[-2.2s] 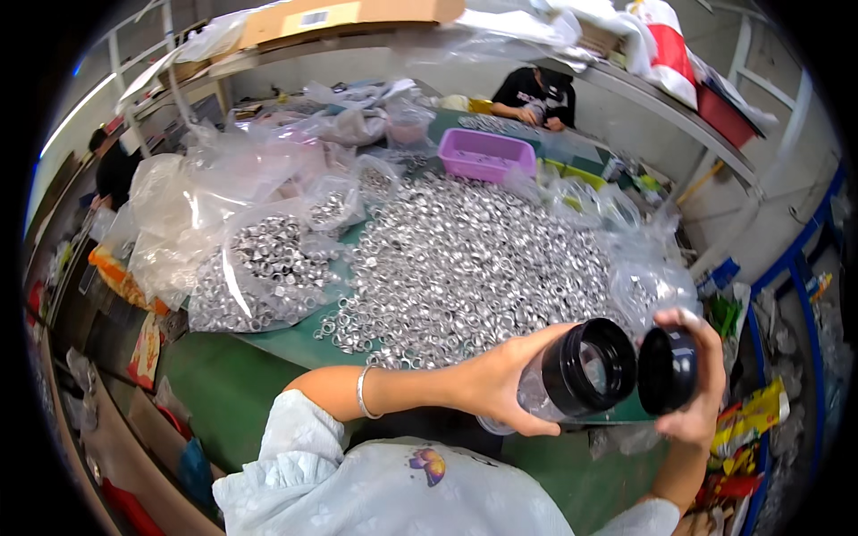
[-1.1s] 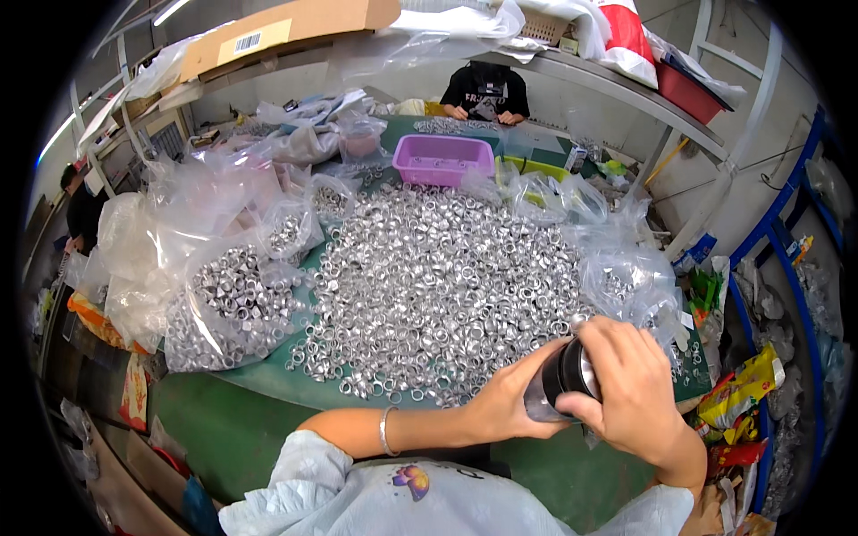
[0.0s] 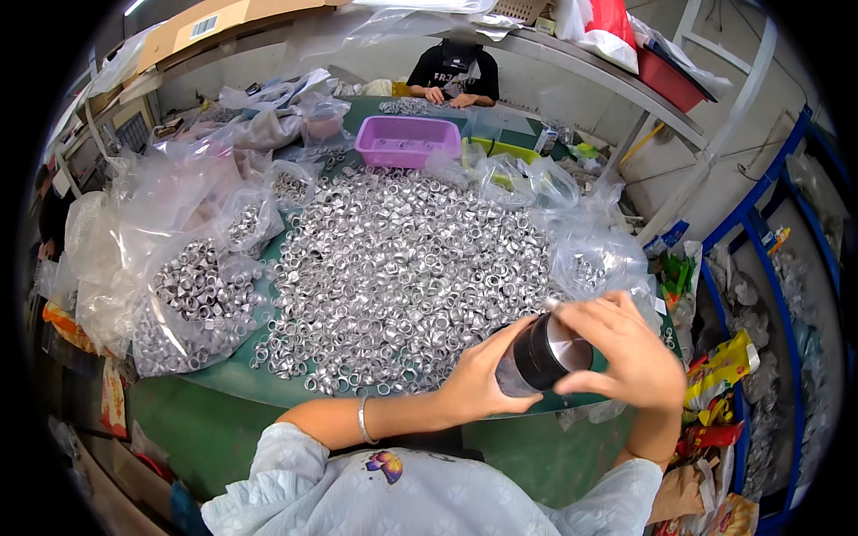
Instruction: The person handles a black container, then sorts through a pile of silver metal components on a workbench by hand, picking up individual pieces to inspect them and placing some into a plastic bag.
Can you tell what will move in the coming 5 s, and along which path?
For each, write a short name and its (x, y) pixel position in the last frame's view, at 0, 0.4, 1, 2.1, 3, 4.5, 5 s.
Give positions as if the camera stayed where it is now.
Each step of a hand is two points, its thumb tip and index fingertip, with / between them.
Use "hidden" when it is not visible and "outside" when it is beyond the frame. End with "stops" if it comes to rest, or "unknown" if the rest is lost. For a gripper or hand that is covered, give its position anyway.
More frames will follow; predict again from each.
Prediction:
clear bottle with black collar: (523, 362) (521, 337) (602, 215) (574, 166) (584, 177) hidden hidden
black lid with silver top: (560, 344) (547, 319) (641, 204) (588, 165) (593, 173) (549, 169) (549, 169)
left hand: (537, 397)/(533, 313) (539, 374)/(527, 293) (478, 349)/(473, 279) (344, 405)/(321, 386) (363, 393)/(351, 373) (386, 340)/(396, 328) (366, 318)/(372, 311)
right hand: (559, 389)/(555, 306) (531, 368)/(548, 289) (625, 204)/(642, 176) (576, 165)/(590, 155) (584, 155)/(594, 140) (439, 337)/(443, 323) (444, 325)/(449, 315)

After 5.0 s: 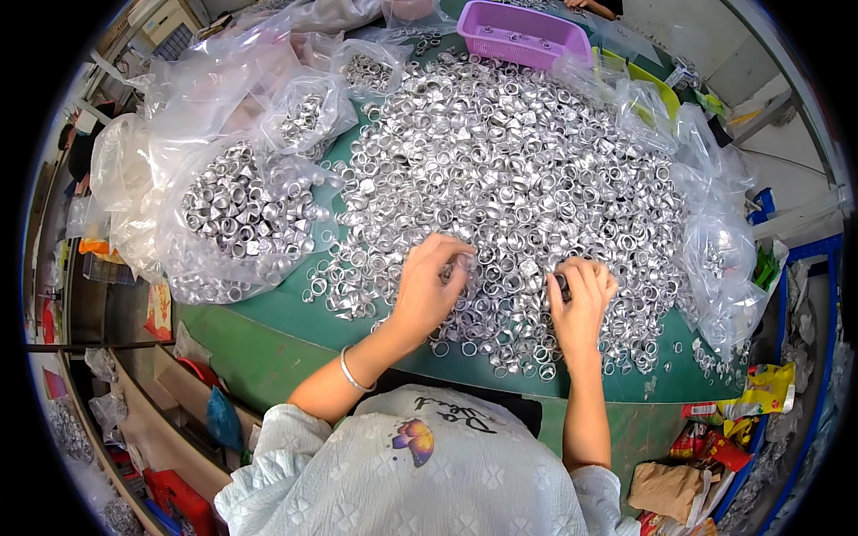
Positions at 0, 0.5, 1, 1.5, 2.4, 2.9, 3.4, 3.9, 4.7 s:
left hand: (458, 259)/(468, 251) (461, 276)/(473, 257) (467, 279)/(456, 267) (432, 257)/(434, 242) (460, 283)/(465, 263) (476, 312)/(484, 297) (406, 247)/(409, 229) (461, 303)/(474, 285) (461, 318)/(473, 322)
right hand: (552, 279)/(561, 269) (530, 263)/(539, 255) (543, 264)/(550, 261) (513, 287)/(505, 276) (522, 282)/(518, 286) (482, 312)/(477, 299) (504, 297)/(511, 288) (501, 295)/(505, 297) (535, 301)/(538, 300)

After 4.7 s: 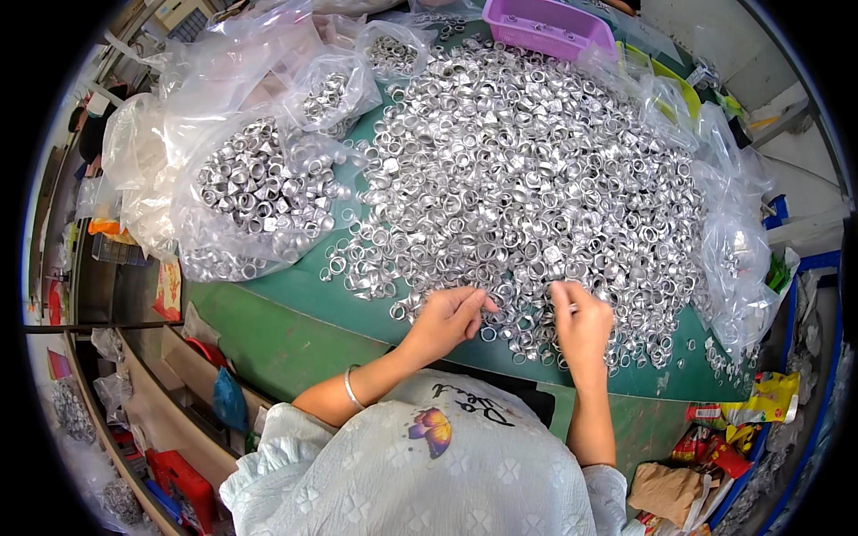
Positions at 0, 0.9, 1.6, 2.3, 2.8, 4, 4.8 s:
handful of silver metal rings: hidden hidden (496, 314) (494, 334) (493, 349) hidden hidden
left hand: (483, 302)/(494, 307) (497, 330)/(514, 320) (498, 306)/(513, 299) (514, 335)/(524, 332) (515, 315)/(525, 340) (495, 301)/(501, 291) (483, 298)/(503, 288)
right hand: (557, 288)/(560, 288) (549, 304)/(564, 286) (505, 333)/(508, 316) (572, 290)/(583, 292) (520, 338)/(530, 339) (553, 308)/(566, 295) (545, 318)/(554, 307)

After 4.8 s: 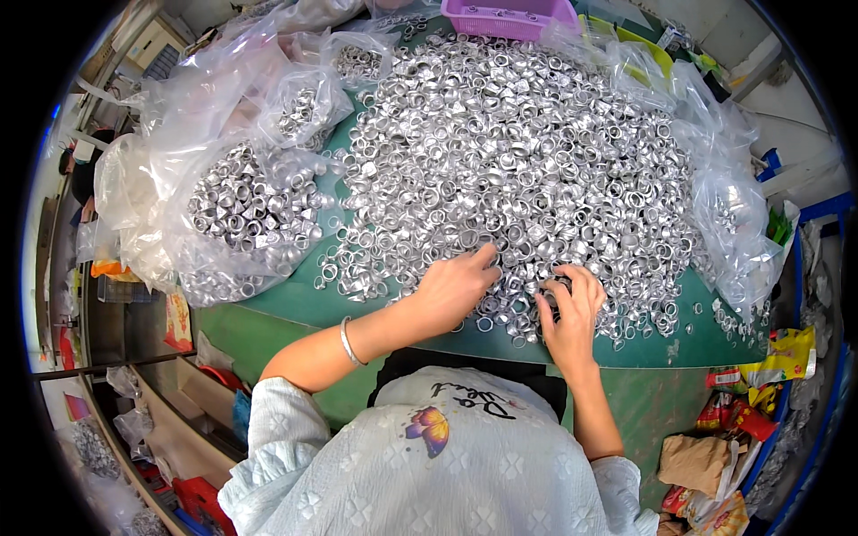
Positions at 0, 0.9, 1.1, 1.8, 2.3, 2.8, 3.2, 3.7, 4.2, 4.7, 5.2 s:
handful of silver metal rings: hidden hidden hidden hidden hidden (425, 323) (384, 319) (372, 309) (360, 298) hidden hidden
left hand: (475, 286)/(494, 274) (428, 280)/(439, 267) (428, 273)/(438, 255) (437, 287)/(444, 275) (433, 289)/(439, 278) (423, 283)/(448, 298) (398, 306)/(405, 296) (355, 301)/(346, 285) (371, 298)/(363, 281) (418, 241)/(421, 224) (380, 268)/(382, 260)
right hand: (541, 299)/(548, 286) (505, 275)/(510, 275) (541, 260)/(549, 253) (468, 307)/(462, 270) (478, 247)/(481, 227) (442, 295)/(441, 285) (434, 270)/(424, 238) (479, 264)/(480, 248) (458, 297)/(454, 269) (444, 272)/(439, 232) (479, 290)/(479, 266)

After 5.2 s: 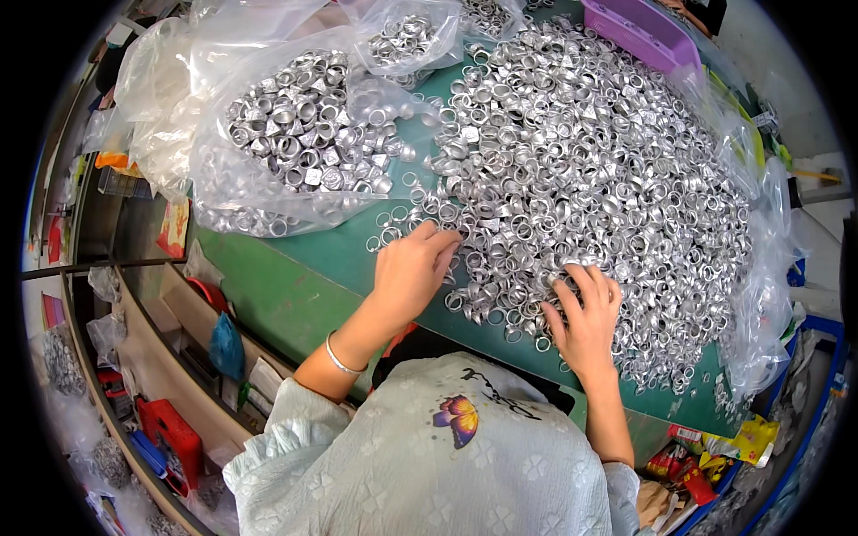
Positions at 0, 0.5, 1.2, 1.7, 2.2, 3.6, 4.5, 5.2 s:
handful of silver metal rings: hidden hidden (505, 236) hidden hidden (492, 275) hidden hidden
left hand: (450, 247)/(455, 240) (455, 247)/(461, 235) (518, 236)/(508, 229) (485, 228)/(483, 236) (486, 246)/(490, 218) (505, 237)/(510, 262) (527, 230)/(529, 223) (592, 234)/(595, 229)
right hand: (546, 305)/(559, 283) (585, 307)/(592, 299) (573, 270)/(580, 260) (539, 249)/(544, 242) (538, 249)/(525, 236) (573, 307)/(578, 292) (558, 338)/(578, 301) (608, 243)/(614, 249)

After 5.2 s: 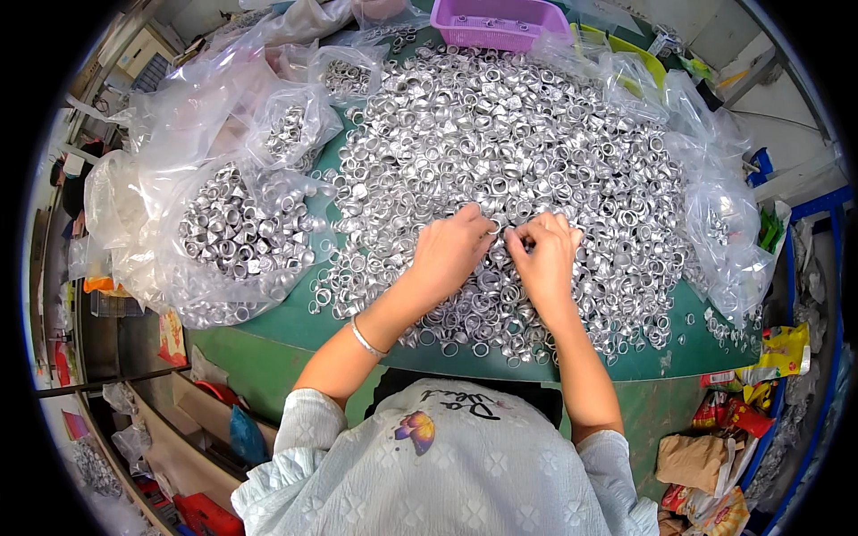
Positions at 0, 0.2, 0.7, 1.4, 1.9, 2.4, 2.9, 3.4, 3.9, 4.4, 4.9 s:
handful of silver metal rings: hidden (449, 255) (482, 297) (502, 325) (515, 344) (522, 339) (516, 332) (520, 339) (515, 336) (511, 332) (505, 326)
left hand: (488, 233)/(490, 228) (468, 231)/(467, 244) (494, 265)/(502, 282) (525, 297)/(530, 313) (534, 316)/(544, 317) (538, 312)/(548, 312) (528, 300)/(532, 308) (535, 314)/(541, 320) (528, 309)/(539, 313) (523, 305)/(532, 309) (508, 290)/(519, 301)
right hand: (510, 235)/(520, 238) (529, 250)/(537, 253) (527, 284)/(527, 278) (527, 325)/(521, 294) (599, 312)/(604, 296) (574, 266)/(614, 237) (539, 302)/(553, 277) (538, 278)/(569, 245) (568, 277)/(597, 250) (535, 293)/(563, 254) (538, 330)/(542, 309)

